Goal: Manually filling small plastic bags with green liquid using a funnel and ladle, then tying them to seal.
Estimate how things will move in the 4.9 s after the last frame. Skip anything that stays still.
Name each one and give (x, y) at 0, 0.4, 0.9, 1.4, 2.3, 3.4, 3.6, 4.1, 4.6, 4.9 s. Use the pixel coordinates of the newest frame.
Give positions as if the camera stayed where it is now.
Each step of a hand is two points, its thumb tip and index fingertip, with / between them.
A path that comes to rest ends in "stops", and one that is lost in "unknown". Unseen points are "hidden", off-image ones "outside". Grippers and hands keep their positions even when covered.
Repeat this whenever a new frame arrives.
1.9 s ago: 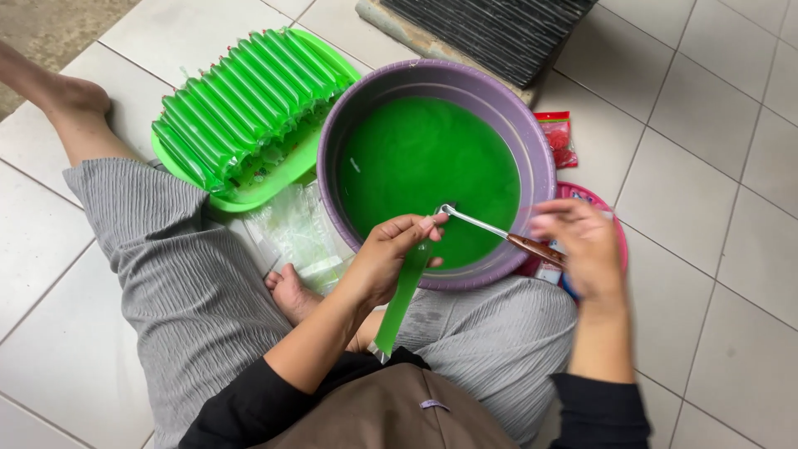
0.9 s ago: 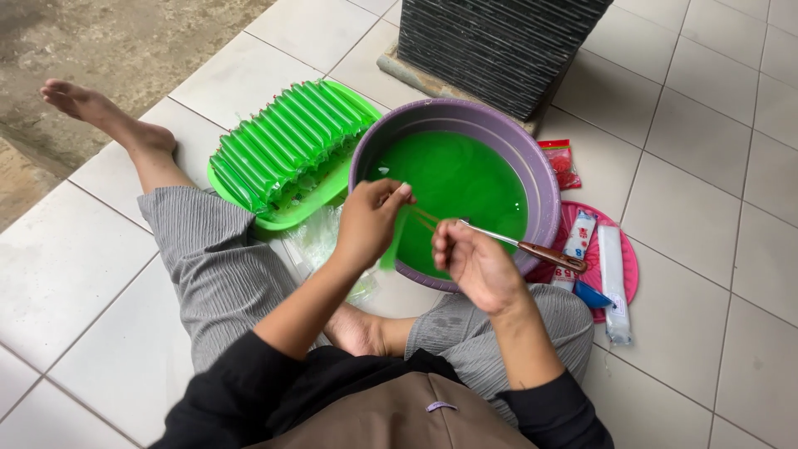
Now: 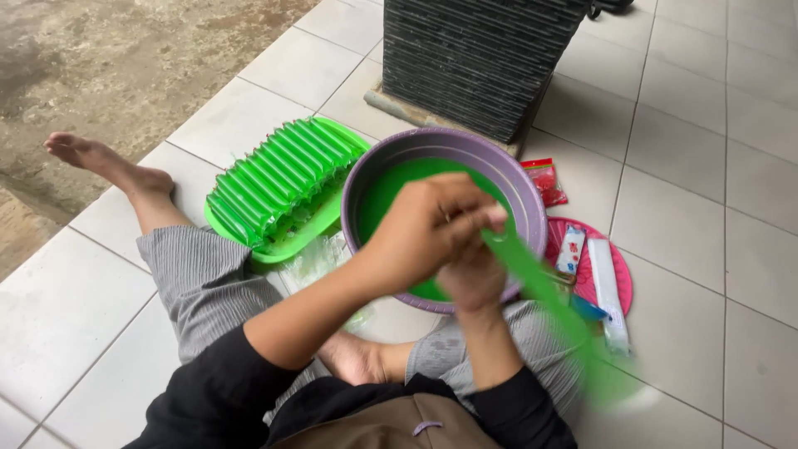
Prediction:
plastic tube bag of green liquid: (549, 303) (538, 313) (476, 231) (423, 158) (552, 219) hidden hidden hidden (397, 292) (396, 309)
red rubber band: hidden hidden (489, 208) hidden hidden (411, 269) (408, 272) (401, 279) (395, 285) (392, 295)
left hand: (499, 208)/(499, 217) (492, 198)/(491, 211) (474, 195)/(474, 205) (476, 196)/(474, 205) (491, 219)/(494, 228) (404, 255)/(412, 263) (393, 263)/(403, 268) (383, 264)/(391, 273) (387, 267)/(394, 277) (386, 275)/(392, 283)
right hand: (493, 216)/(494, 234) (472, 224)/(474, 241) (506, 217)/(507, 227) (506, 231)/(506, 238) (496, 258)/(494, 267) (432, 270)/(420, 252) (398, 285)/(397, 265) (391, 290)/(391, 290) (394, 305)/(406, 300) (388, 304)/(397, 305)

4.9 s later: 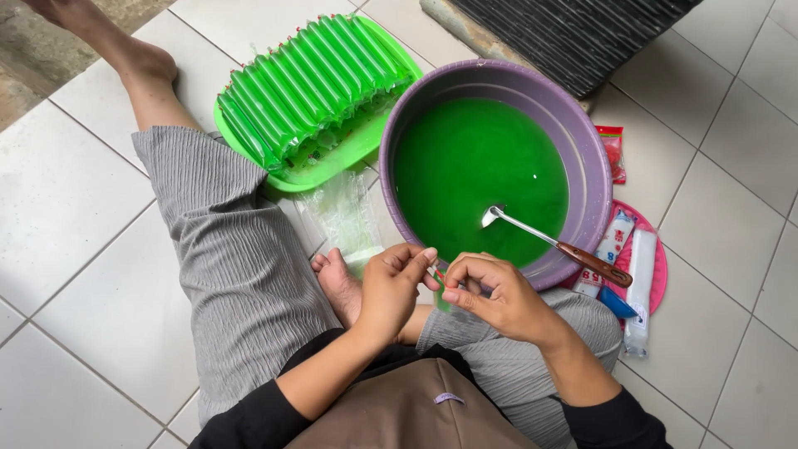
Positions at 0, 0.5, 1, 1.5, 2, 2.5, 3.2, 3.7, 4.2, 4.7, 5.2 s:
plastic tube bag of green liquid: (443, 296) (436, 256) (436, 268) (421, 248) (408, 242) (412, 249) (427, 255) (399, 198) (299, 77) (305, 65) (312, 79)
red rubber band: (440, 278) (443, 253) hidden hidden hidden hidden (422, 181) (386, 139) (281, 45) (287, 33) hidden
left hand: (432, 249)/(437, 259) (427, 232)/(435, 245) (431, 259)/(430, 260) (418, 241)/(415, 244) (428, 248)/(423, 222) (441, 248)/(429, 232) (430, 188)/(417, 182) (409, 199)/(397, 190) (309, 103)/(288, 75) (335, 95)/(317, 70) (353, 186)/(346, 185)
right hand: (440, 294)/(449, 295) (462, 244)/(466, 269) (445, 271)/(438, 261) (434, 250)/(431, 246) (429, 233)/(430, 233) (435, 234)/(434, 231) (422, 277)/(440, 240) (428, 256)/(435, 218) (512, 207)/(513, 195) (507, 209)/(508, 200) (505, 208)/(505, 202)

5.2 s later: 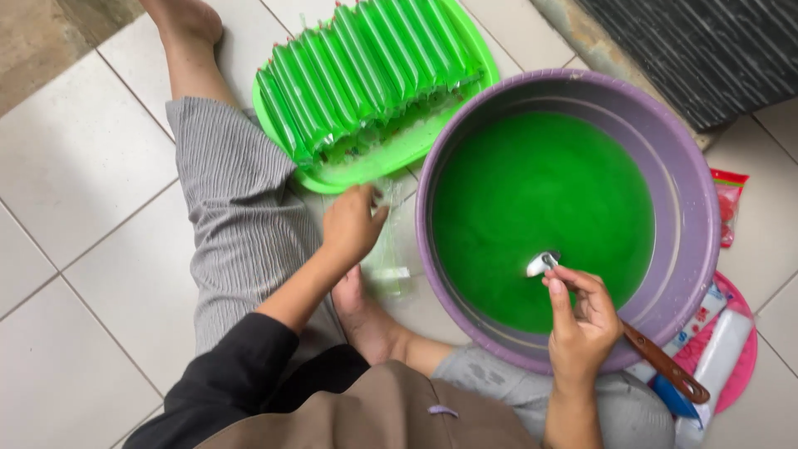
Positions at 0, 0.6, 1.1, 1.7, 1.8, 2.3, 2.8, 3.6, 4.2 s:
clear narrow plastic bag: hidden (392, 241) (399, 260) (504, 343) (510, 342) (524, 353) (508, 349) (506, 349) (502, 346)
blue plastic funnel: (675, 397) (675, 397) (675, 397) (666, 397) (668, 391) (786, 408) (610, 361) (589, 353) (585, 366)
left hand: (384, 199)/(377, 194) (382, 201)/(375, 194) (405, 261)/(406, 253) (505, 338)/(504, 326) (510, 339)/(508, 328) (520, 354)/(520, 345) (501, 352)/(500, 348) (491, 354)/(492, 352) (490, 351)/(489, 346)
right hand: (557, 280)/(558, 272) (529, 352)/(530, 341) (543, 365)/(547, 358) (657, 399)/(677, 403) (659, 399)/(678, 405) (773, 448)/outside (623, 400)/(628, 395) (598, 392)/(608, 389) (575, 396)/(589, 396)

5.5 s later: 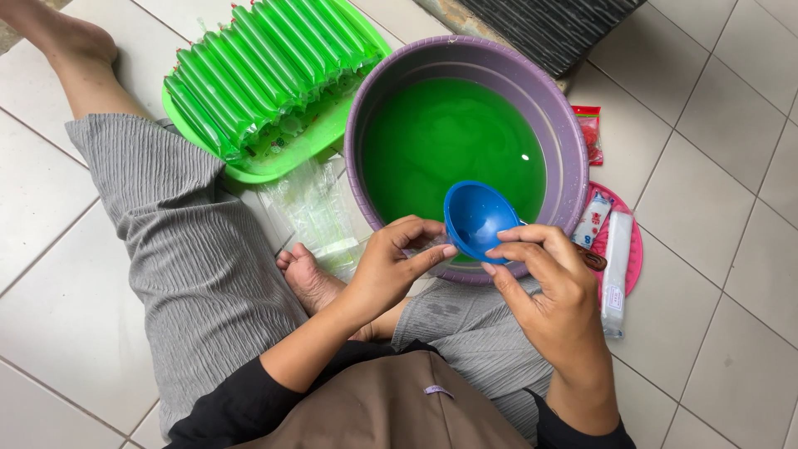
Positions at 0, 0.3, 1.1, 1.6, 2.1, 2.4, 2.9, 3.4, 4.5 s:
blue plastic funnel: (481, 222) (472, 217) (463, 176) (444, 183) (440, 187) (440, 189) (440, 189) (435, 174) (483, 156)
steel ladle with wooden handle: (586, 257) (586, 257) (514, 220) (502, 222) (485, 240) (485, 247) (501, 248) (562, 223) (653, 189)
left hand: (454, 250)/(454, 238) (450, 249)/(449, 238) (445, 210)/(441, 188) (432, 215)/(422, 199) (429, 217)/(419, 201) (428, 218)/(419, 204) (428, 220)/(418, 203) (429, 210)/(422, 199) (469, 190)/(460, 174)
right hand: (491, 264)/(494, 254) (518, 263)/(542, 218) (531, 246)/(547, 236) (518, 229)/(514, 227) (499, 245)/(499, 238) (523, 246)/(514, 247) (549, 252)/(538, 253) (649, 233)/(631, 236) outside

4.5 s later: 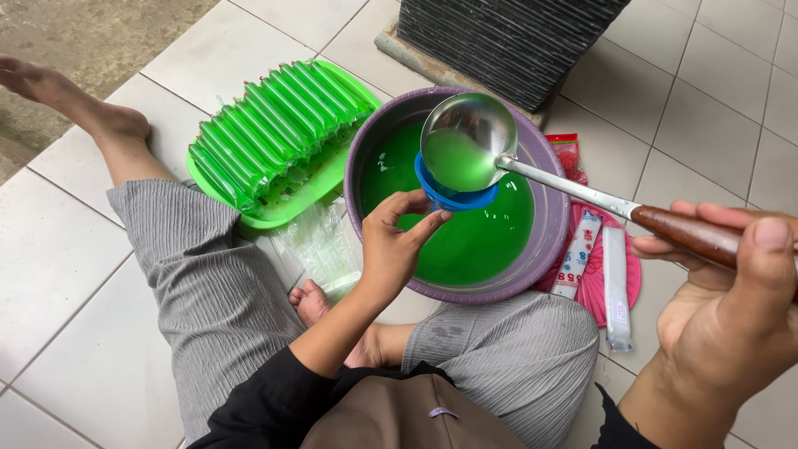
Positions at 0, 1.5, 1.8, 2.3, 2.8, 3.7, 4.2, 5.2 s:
blue plastic funnel: (456, 185) (439, 142) (432, 156) (427, 162) (429, 163) (430, 163) (441, 168) (454, 162)
steel ladle with wooden handle: (592, 197) (587, 212) (504, 239) (441, 261) (458, 264) (513, 242) (636, 165) (599, 181)
left hand: (448, 214)/(439, 201) (433, 180)/(429, 168) (426, 189)/(421, 178) (422, 193)/(414, 182) (421, 193)/(414, 185) (426, 194)/(418, 182) (432, 201)/(429, 188) (444, 187)/(440, 173)
right hand: (775, 225)/(721, 224) (613, 367)/(630, 351) (538, 294)/(534, 282) (452, 295)/(450, 285) (486, 273)/(479, 275) (588, 243)/(574, 247) outside/(750, 179) (790, 248)/(730, 229)

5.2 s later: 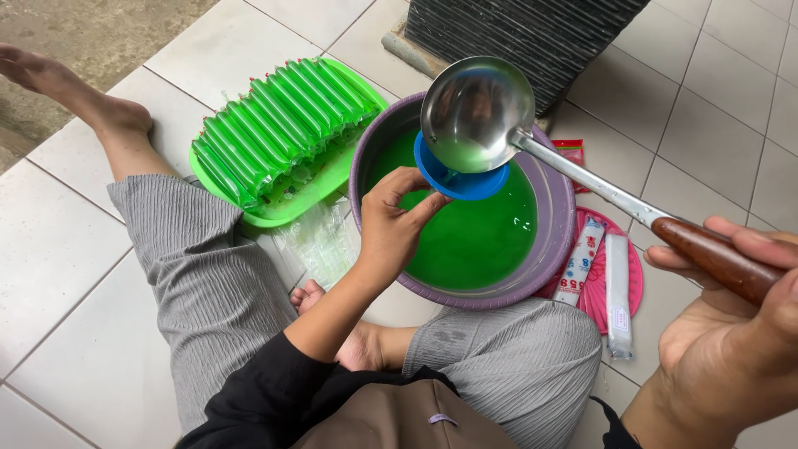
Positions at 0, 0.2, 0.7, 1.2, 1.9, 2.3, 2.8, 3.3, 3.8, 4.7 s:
blue plastic funnel: (461, 168) (459, 165) (451, 147) (438, 146) (435, 150) (434, 153) (445, 157) (463, 158) stops
steel ladle with wooden handle: (611, 193) (610, 196) (580, 234) (500, 238) (482, 259) (575, 214) (657, 154) (670, 149) (663, 153) (667, 160)
left hand: (451, 194)/(447, 179) (450, 190)/(446, 174) (444, 178)/(442, 162) (436, 178)/(427, 167) (431, 181)/(424, 171) (428, 187)/(426, 174) (444, 189)/(443, 171) (456, 195)/(455, 181) (461, 186)/(461, 170) (460, 191)/(460, 177)
right hand: outside/(743, 247) outside/(749, 262) (642, 368)/(641, 342) (532, 274)/(524, 267) (531, 267)/(517, 266) (691, 228)/(665, 231) outside/(794, 165) outside outside outside/(797, 181)

